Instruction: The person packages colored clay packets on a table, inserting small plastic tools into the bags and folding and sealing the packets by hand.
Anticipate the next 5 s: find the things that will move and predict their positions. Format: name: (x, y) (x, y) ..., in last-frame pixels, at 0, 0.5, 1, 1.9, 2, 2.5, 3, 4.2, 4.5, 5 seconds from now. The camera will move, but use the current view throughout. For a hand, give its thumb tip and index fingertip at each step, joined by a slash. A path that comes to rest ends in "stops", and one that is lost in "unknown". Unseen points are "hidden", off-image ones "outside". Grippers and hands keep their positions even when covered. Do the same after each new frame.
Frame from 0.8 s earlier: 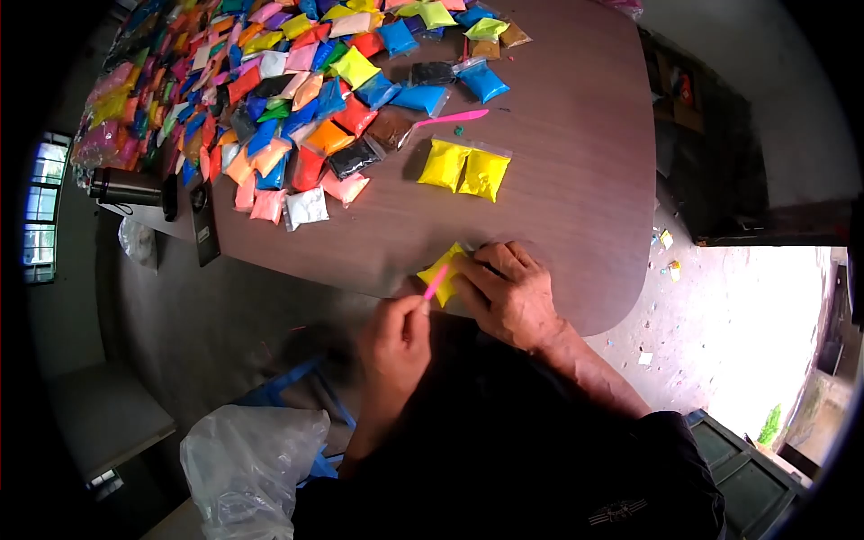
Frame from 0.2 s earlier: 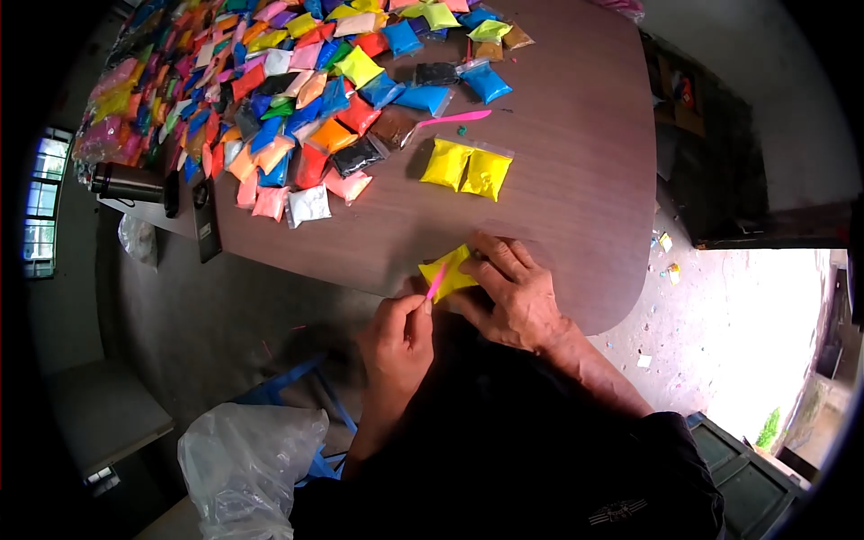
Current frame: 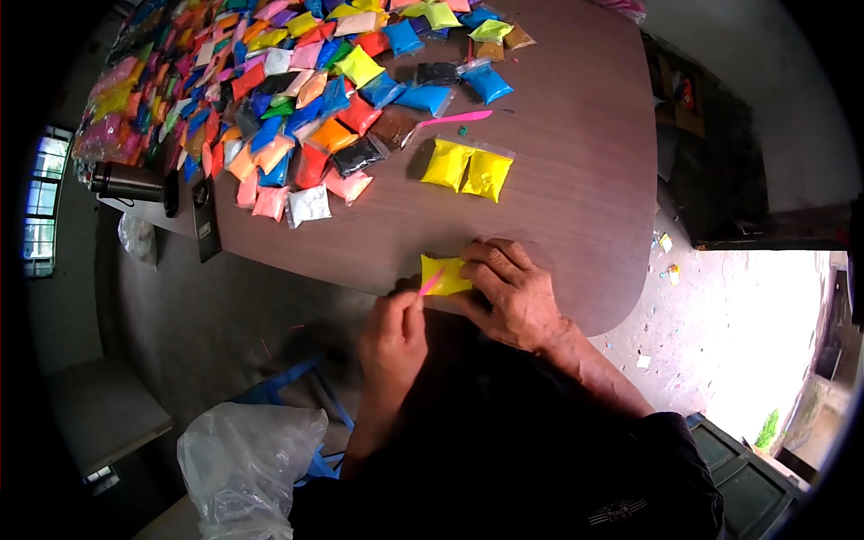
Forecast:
yellow clay packet: (450, 274) (450, 275) (451, 276) (450, 278) (450, 277) (450, 280) (446, 284) (526, 188) stops
pink plastic clay tool: (431, 283) (430, 291) (446, 280) (427, 265) (428, 271) (408, 276) (384, 223) (379, 214) stops
left hand: (417, 299)/(412, 297) (419, 305)/(416, 303) (433, 296)/(432, 295) (412, 284)/(406, 280) (413, 288)/(408, 283) (398, 293)/(392, 290) (375, 244)/(368, 241) (373, 235)/(366, 233) stops
right hand: (462, 298)/(467, 272) (462, 297)/(469, 273) (462, 301)/(470, 275) (466, 300)/(471, 276) (466, 299)/(471, 275) (469, 301)/(471, 278) (446, 328)/(451, 277) (534, 217)/(525, 190) (533, 212)/(522, 185) (531, 209)/(523, 184)

